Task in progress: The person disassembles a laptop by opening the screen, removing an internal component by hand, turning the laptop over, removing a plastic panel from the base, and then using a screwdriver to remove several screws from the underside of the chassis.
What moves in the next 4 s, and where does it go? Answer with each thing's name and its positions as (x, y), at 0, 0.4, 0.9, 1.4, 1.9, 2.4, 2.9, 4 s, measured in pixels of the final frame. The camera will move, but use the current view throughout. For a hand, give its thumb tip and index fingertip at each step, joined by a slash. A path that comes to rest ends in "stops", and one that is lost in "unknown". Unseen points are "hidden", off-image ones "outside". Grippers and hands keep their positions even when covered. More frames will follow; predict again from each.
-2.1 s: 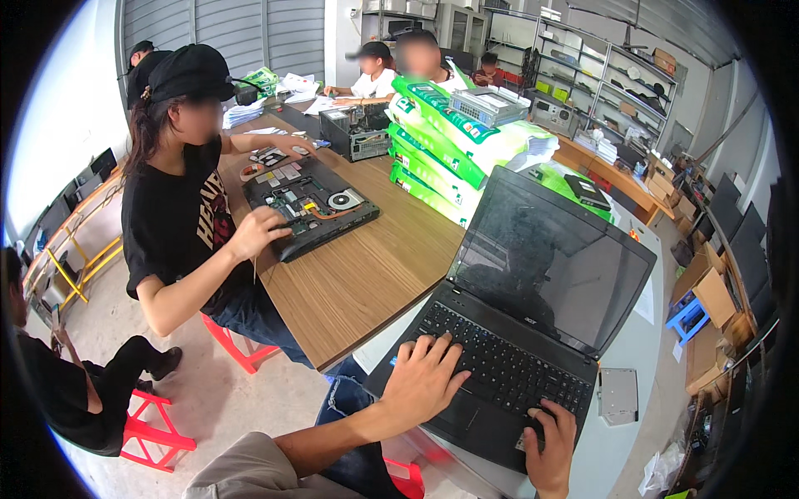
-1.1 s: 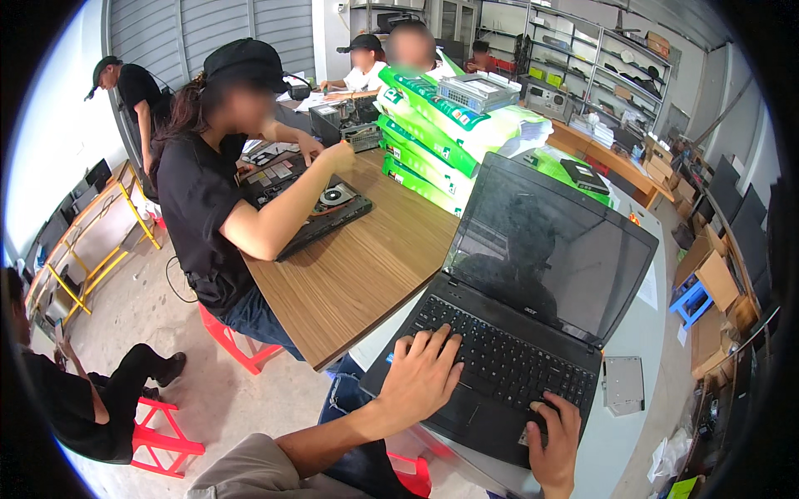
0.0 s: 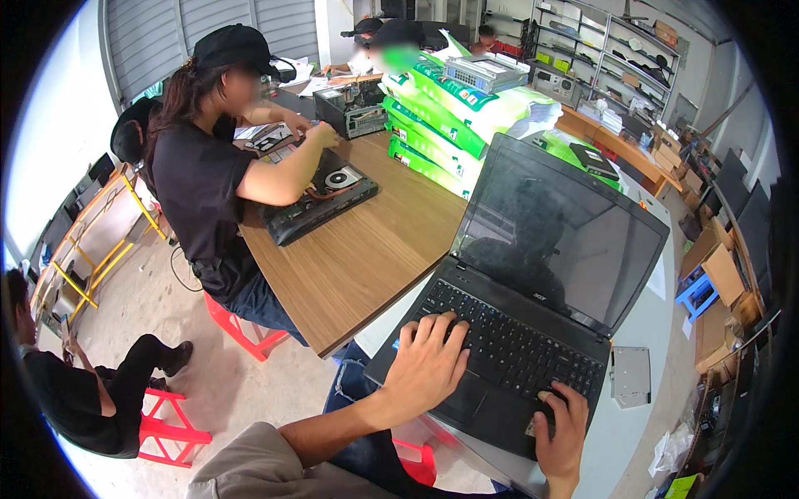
left hand: (466, 352)/(464, 328) (471, 353)/(466, 325) (431, 267)/(423, 203) (354, 166)/(351, 153) (459, 221)/(462, 225) (447, 219)/(455, 240) (438, 217)/(443, 245) (445, 283)/(470, 228)
right hand: (541, 420)/(546, 400) (543, 419)/(548, 400) (542, 413)/(548, 391) (583, 404)/(586, 386) (632, 332)/(642, 320) (634, 330)/(638, 317) (638, 331)/(642, 316) (607, 348)/(633, 315)

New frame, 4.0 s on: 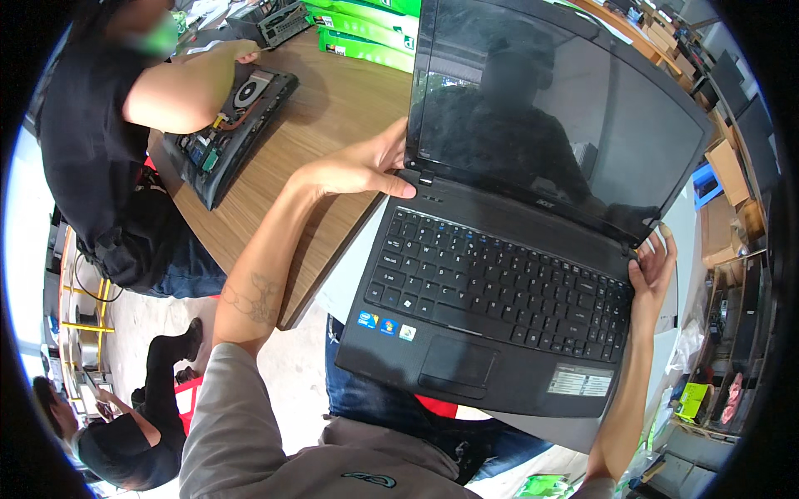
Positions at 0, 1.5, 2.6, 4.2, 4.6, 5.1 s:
black Acer laptop: (534, 222) (530, 221) (524, 217) (514, 205) (509, 205) (523, 214)
left hand: (416, 199)/(438, 115) (404, 191)/(425, 115) (406, 160)/(422, 131) (377, 123)/(394, 129) (382, 124)/(397, 133) (390, 125)/(405, 136)
right hand: (633, 263)/(663, 225) (643, 283)/(641, 260) (636, 264)/(648, 241) (627, 274)/(645, 245) (624, 273)/(641, 247) (637, 278)/(653, 254)

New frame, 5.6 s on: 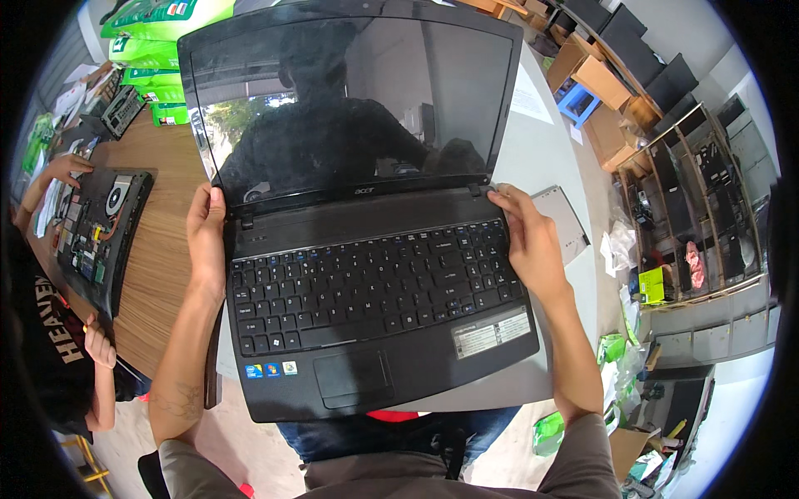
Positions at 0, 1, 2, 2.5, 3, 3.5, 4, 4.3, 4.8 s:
black Acer laptop: (366, 210) (371, 208) (369, 195) (369, 193) (374, 192) (353, 185) (344, 200) (356, 188) (348, 189)
left hand: (215, 183)/(233, 189) (219, 181)/(233, 188) (243, 167)/(252, 175) (244, 168)/(253, 175) (246, 166)/(255, 175) (243, 145)/(260, 136) (206, 142)/(247, 137) (217, 135)/(257, 138) (232, 135)/(263, 139)
right hand: (515, 219)/(506, 189) (507, 210)/(507, 181) (518, 195)/(518, 170) stops

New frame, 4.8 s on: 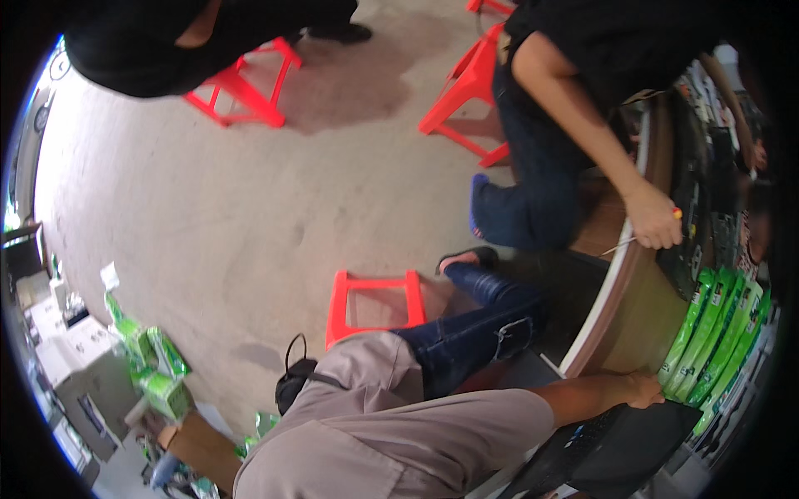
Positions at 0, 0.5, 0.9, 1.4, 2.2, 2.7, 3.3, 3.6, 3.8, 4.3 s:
black Acer laptop: (605, 445) (609, 434) (603, 443) (593, 451) (594, 458) (594, 457) (598, 449) (592, 444) (592, 436) (590, 435)

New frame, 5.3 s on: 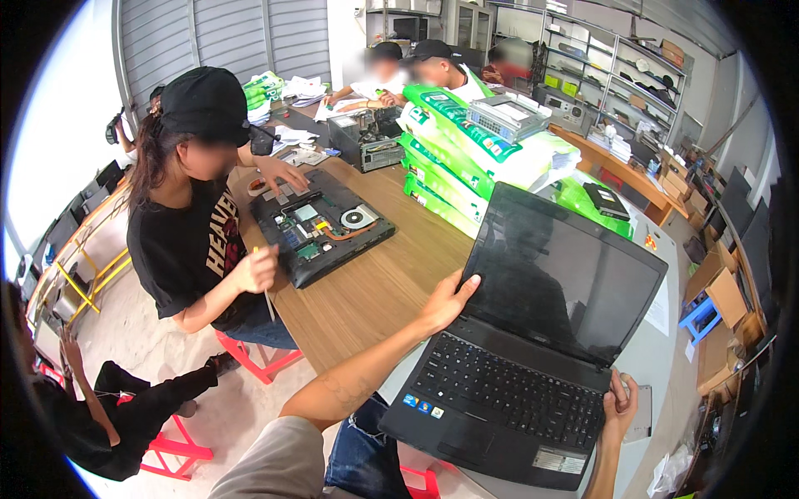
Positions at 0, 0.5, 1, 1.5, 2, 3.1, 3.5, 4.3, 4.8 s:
left hand: (478, 276)/(478, 269) (480, 274)/(474, 266) (484, 272)/(489, 266) (480, 271)/(486, 268) (461, 269)/(460, 269) (470, 272)/(464, 262) (477, 271)/(473, 260) stops
right hand: (608, 394)/(624, 374) (609, 391)/(622, 374) (615, 370)/(622, 361) (614, 366)/(620, 357) (604, 371)/(615, 361) (604, 379)/(625, 360) (615, 388)/(629, 353) (606, 384)/(608, 358) (610, 377)/(605, 363)

